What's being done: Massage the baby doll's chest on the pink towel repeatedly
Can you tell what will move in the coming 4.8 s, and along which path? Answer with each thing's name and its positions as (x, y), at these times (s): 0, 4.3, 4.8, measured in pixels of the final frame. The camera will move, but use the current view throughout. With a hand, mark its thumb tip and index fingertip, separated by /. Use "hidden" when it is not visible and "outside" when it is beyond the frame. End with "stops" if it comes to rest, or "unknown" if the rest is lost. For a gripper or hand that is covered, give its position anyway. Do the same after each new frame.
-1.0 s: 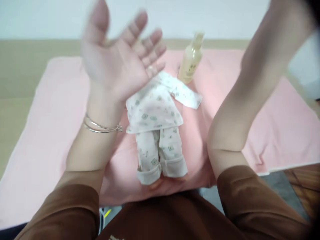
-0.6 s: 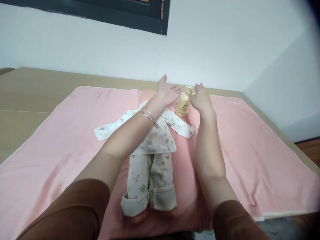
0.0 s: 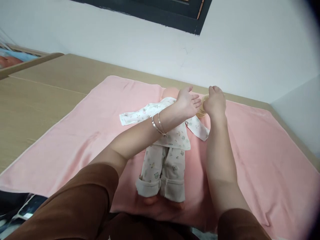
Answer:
left hand: (193, 87)/(197, 94) (174, 133)/(182, 103) (165, 122)/(187, 117)

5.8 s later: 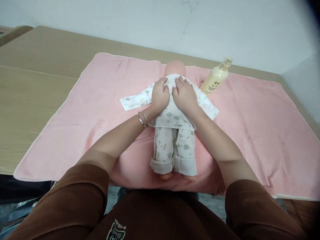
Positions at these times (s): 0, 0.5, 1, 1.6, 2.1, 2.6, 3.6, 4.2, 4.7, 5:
left hand: (166, 86)/(169, 79) (166, 87)/(167, 80) (166, 88)/(170, 80) (168, 85)/(169, 79) (174, 92)/(175, 84) (173, 85)/(174, 85) (172, 86)/(170, 85) (173, 87)/(172, 86) (172, 85)/(170, 86) (170, 87)/(172, 86)
right hand: (173, 90)/(173, 80) (176, 87)/(185, 81) (176, 87)/(183, 79) (171, 91)/(172, 82) (179, 85)/(183, 82) (179, 80)/(180, 84) (178, 82)/(181, 87) stops

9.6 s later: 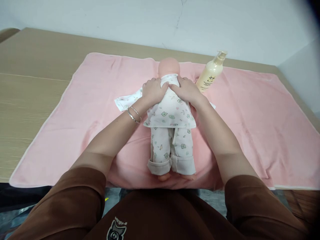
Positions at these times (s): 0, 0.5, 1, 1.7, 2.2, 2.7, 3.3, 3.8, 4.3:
left hand: (166, 83)/(163, 84) (166, 82)/(163, 83) (166, 82)/(163, 83) (167, 83)/(164, 80) (166, 83)/(164, 80) (165, 82)/(162, 85) (164, 81)/(162, 84) (162, 76)/(163, 80) (167, 85)/(162, 85)
right hand: (169, 84)/(174, 79) (169, 84)/(174, 81) (169, 83)/(174, 83) (170, 83)/(174, 82) (169, 83)/(170, 83) (170, 83)/(173, 82) (172, 86)/(172, 86) (173, 81)/(174, 89) (174, 83)/(176, 87)

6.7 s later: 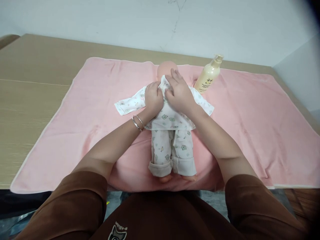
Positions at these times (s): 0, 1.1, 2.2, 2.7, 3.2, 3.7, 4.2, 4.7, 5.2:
left hand: (158, 88)/(164, 84) (208, 31)/(216, 48) unknown
right hand: (167, 89)/(163, 77) (232, 53)/(233, 39) (167, 92)/(158, 55) (176, 112)/(166, 48) (172, 90)/(159, 44) (173, 87)/(172, 81) (164, 98)/(162, 85) (162, 99)/(155, 90) (163, 97)/(159, 87)

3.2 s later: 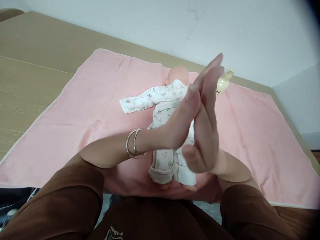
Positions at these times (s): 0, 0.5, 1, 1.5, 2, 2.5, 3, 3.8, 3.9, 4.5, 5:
right hand: (204, 101)/(195, 53) (183, 92)/(181, 87) (173, 102)/(172, 89) (171, 103)/(164, 93) (172, 101)/(169, 91) (174, 99)/(167, 90) (183, 96)/(186, 93) (181, 94)/(184, 88) (181, 92)/(184, 87) (180, 93)/(185, 86) (185, 89)/(185, 89)

